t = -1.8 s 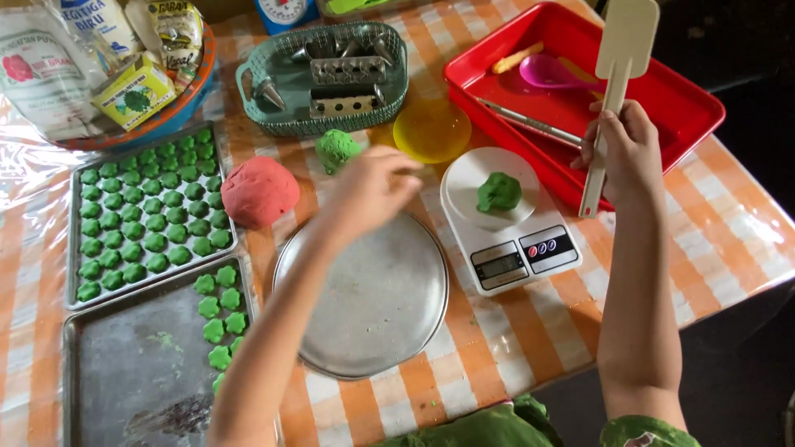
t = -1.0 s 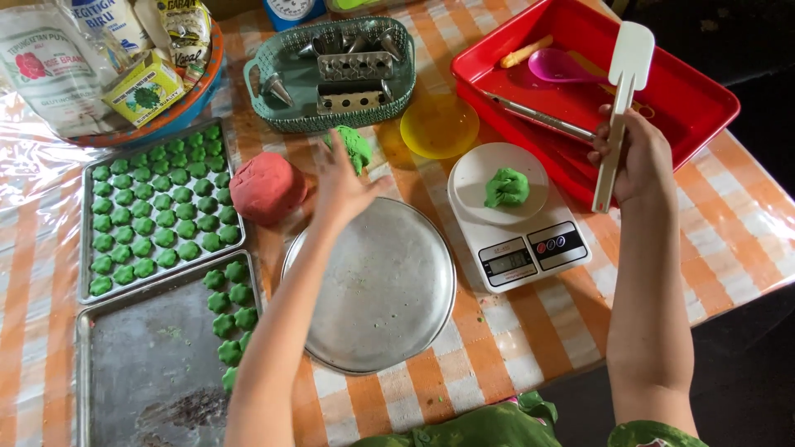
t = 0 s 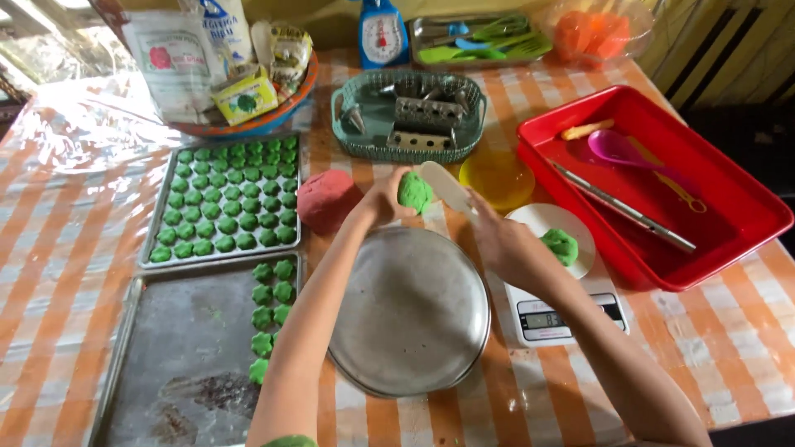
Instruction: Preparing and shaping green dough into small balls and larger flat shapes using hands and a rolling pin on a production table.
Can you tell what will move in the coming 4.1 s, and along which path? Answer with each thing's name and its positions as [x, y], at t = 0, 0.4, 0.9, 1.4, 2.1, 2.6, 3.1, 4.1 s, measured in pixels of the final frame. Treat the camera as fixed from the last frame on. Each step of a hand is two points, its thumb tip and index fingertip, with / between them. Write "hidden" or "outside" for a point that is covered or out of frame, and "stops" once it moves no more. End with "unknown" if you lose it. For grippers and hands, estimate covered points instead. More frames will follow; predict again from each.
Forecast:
white plastic spatula: [462, 202] [421, 206] [410, 204] [411, 207] [663, 185] [644, 221] [640, 224] [648, 238]
small green dough piece: hidden hidden hidden [380, 180] [540, 222] [539, 233] [539, 233] hidden
left hand: [418, 215]/[411, 172] [411, 218]/[396, 212] [400, 221]/[394, 216] [390, 190]/[378, 169] [537, 227]/[535, 223] [435, 283]/[402, 297] [448, 272]/[449, 273] [566, 224]/[570, 215]
right hand: [480, 232]/[468, 209] [448, 237]/[444, 213] [427, 219]/[427, 219] [420, 212]/[422, 211] [669, 197]/[669, 205] [632, 213]/[643, 212] [628, 218]/[639, 215] [630, 207]/[634, 192]

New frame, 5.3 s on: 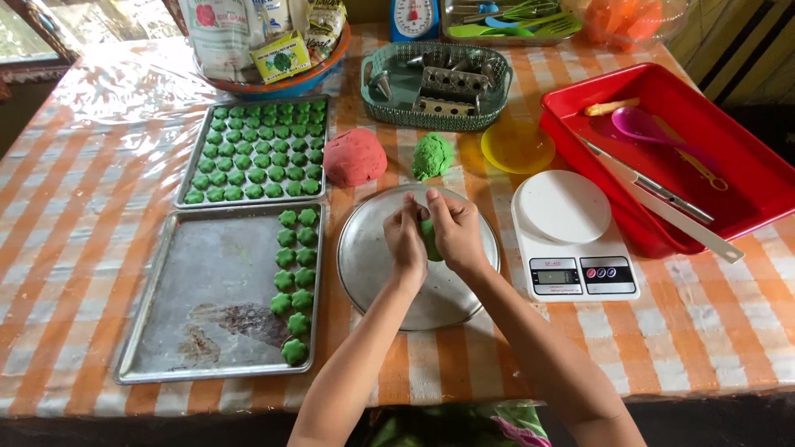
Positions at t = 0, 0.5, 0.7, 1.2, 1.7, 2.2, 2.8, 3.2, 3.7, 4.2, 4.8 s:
smooth green dough portion: [431, 237] [429, 241] [451, 231] [443, 223] [426, 231] [430, 244] [451, 232] [413, 223] [418, 206] [426, 233] [425, 246]
left hand: [407, 196]/[425, 221] [402, 189]/[419, 195] [437, 201]/[447, 200] [471, 209]/[468, 207] [410, 189]/[421, 214] [415, 185]/[419, 168] [445, 205]/[452, 220] [387, 188]/[398, 206] [403, 183]/[411, 201] [405, 191]/[422, 212] [389, 180]/[403, 172]
right hand: [428, 190]/[427, 226] [430, 200]/[421, 232] [468, 176]/[452, 214] [457, 191]/[447, 187] [419, 220]/[418, 231] [443, 199]/[420, 231] [473, 181]/[456, 223] [438, 199]/[430, 228] [416, 215]/[427, 211] [436, 196]/[440, 234] [418, 207]/[419, 226]

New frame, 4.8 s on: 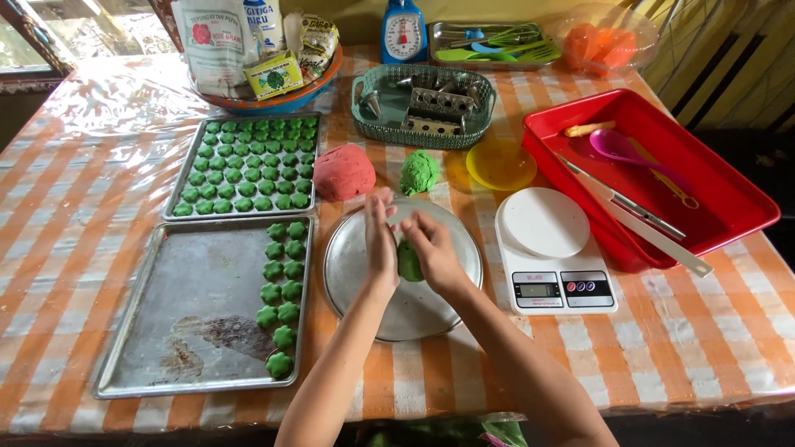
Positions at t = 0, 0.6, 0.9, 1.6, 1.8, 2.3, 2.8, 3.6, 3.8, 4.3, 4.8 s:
smooth green dough portion: [410, 260] [423, 224] [412, 234] [418, 240] [417, 249] [416, 250] [448, 230] [424, 259] [417, 250] [417, 257] [424, 256]
left hand: [376, 195]/[389, 188] [406, 205]/[421, 213] [395, 196]/[412, 216] [398, 208]/[413, 227] [395, 204]/[418, 217] [396, 191]/[405, 194] [450, 224]/[442, 211] [393, 203]/[417, 202] [378, 210]/[409, 177] [410, 273]/[387, 238] [411, 337]/[373, 280]
right hand: [403, 221]/[405, 240] [444, 202]/[433, 196] [432, 213]/[430, 235] [426, 207]/[435, 244] [413, 216]/[425, 249] [420, 209]/[409, 236] [468, 186]/[453, 212] [416, 212]/[420, 244] [422, 213]/[405, 225] [394, 224]/[393, 226] [385, 340]/[367, 284]

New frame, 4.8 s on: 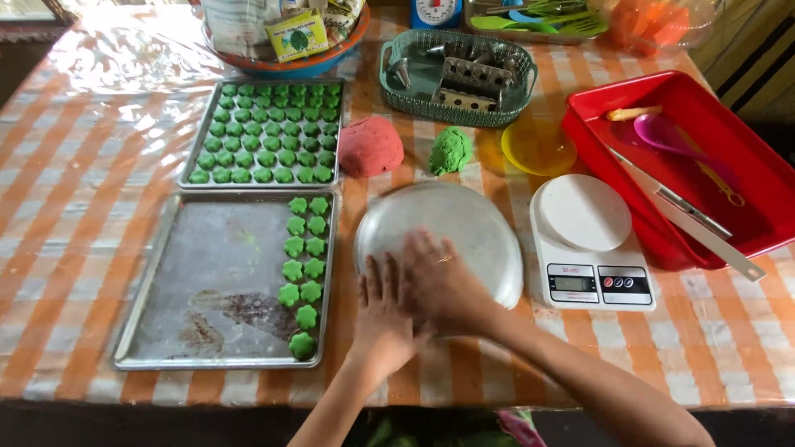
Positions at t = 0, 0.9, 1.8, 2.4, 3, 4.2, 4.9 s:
smooth green dough portion: [456, 238] [466, 236] hidden hidden hidden [456, 236] [473, 259]
round metal plate: [439, 257] [447, 260] [448, 258] [447, 260] [439, 254] [456, 269] [457, 268]
left hand: [436, 321]/[401, 260] [445, 323]/[414, 269] [440, 317]/[411, 264] [439, 319]/[412, 268] [442, 312]/[407, 268] [447, 326]/[423, 271] [449, 329]/[423, 271]
right hand: [408, 322]/[392, 264] [445, 198]/[446, 161] [406, 296]/[409, 240] [390, 280]/[390, 227] [369, 274]/[371, 224] [402, 197]/[400, 168] [475, 264]/[454, 230]

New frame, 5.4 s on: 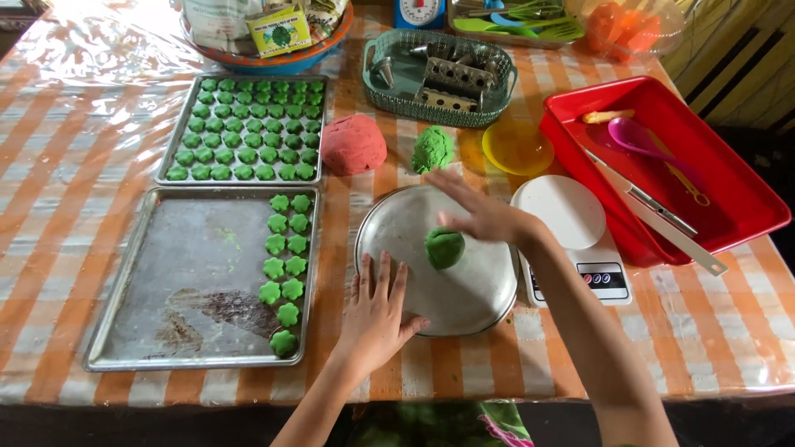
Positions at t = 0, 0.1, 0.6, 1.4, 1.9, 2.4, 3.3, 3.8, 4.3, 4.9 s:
smooth green dough portion: [443, 247] [446, 245] [456, 246] [434, 240] [461, 244] [458, 249] [454, 259] [438, 252] [424, 246] [453, 243]
right hand: [439, 218]/[424, 175] [414, 197]/[395, 183] [413, 216]/[422, 181] [378, 193]/[386, 156] [438, 223]/[439, 190] [393, 313]/[388, 246] [450, 248]/[443, 214] [385, 266]/[393, 224] [381, 213]/[386, 173] [429, 211]/[439, 175]

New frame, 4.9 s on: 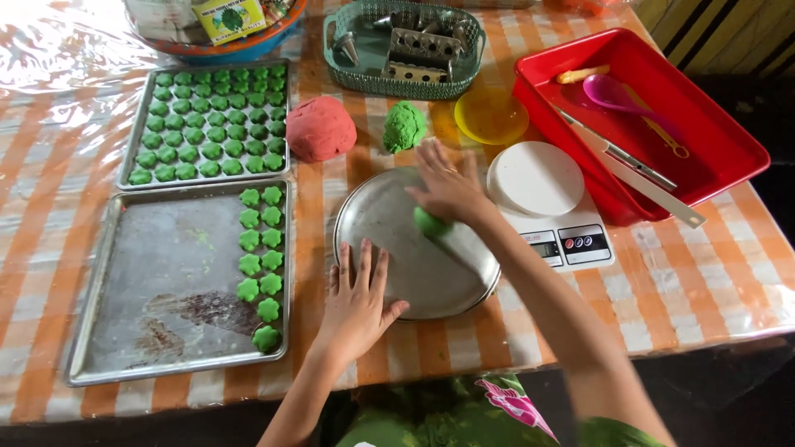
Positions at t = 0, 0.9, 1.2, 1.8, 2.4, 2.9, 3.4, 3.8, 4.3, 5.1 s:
smooth green dough portion: [432, 220] [399, 234] [423, 236] [416, 220] [420, 217] [424, 221] [427, 225] [430, 227] [416, 243] [413, 236]
left hand: [410, 302]/[385, 253] [401, 298]/[374, 251] [403, 295]/[376, 250] [403, 296]/[376, 252] [401, 301]/[375, 250] [400, 299]/[370, 257] [401, 297]/[372, 252] [401, 300]/[377, 253] [402, 300]/[377, 253] [407, 273]/[390, 220]
right hand: [405, 189]/[412, 151] [352, 211]/[346, 176] [436, 197]/[410, 175] [421, 223]/[399, 207] [389, 151]/[369, 150] [357, 257]/[352, 206] [347, 233]/[344, 191] [400, 202]/[399, 169] [363, 214]/[363, 184] [600, 139]/[607, 119]

